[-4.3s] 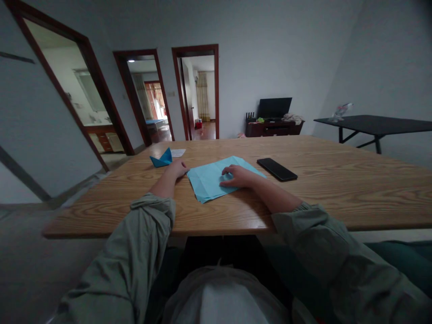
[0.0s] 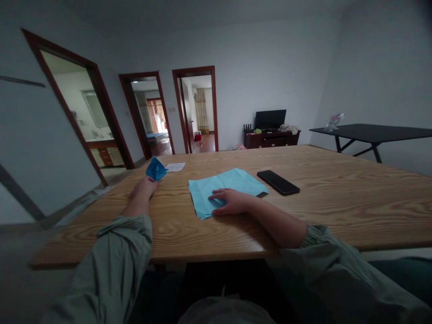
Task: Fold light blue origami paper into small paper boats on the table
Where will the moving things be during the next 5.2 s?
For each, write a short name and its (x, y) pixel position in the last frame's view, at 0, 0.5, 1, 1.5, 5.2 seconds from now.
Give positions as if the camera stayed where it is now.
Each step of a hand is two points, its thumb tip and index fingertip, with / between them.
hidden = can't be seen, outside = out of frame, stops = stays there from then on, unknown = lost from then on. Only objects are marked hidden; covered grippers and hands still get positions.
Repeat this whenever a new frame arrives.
blue paper boat: (156, 170) (158, 171) (160, 171) (162, 172) (164, 174)

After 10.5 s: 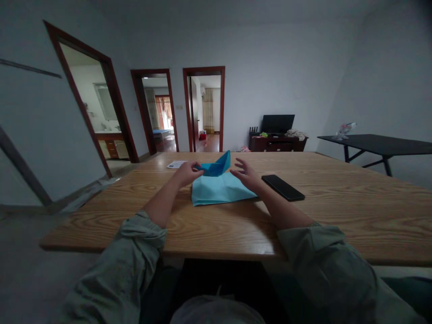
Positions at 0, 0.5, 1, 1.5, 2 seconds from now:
blue paper boat: (216, 167) (226, 168) (224, 176) stops
left hand: (203, 173)/(201, 170) (221, 170)/(213, 154) (225, 180)/(221, 179) (224, 174)/(218, 170) (227, 178)/(222, 172)
right hand: (231, 171)/(236, 159) (231, 172)/(230, 173) (227, 181)/(232, 188) (225, 179)/(226, 175) (224, 181)/(227, 182)

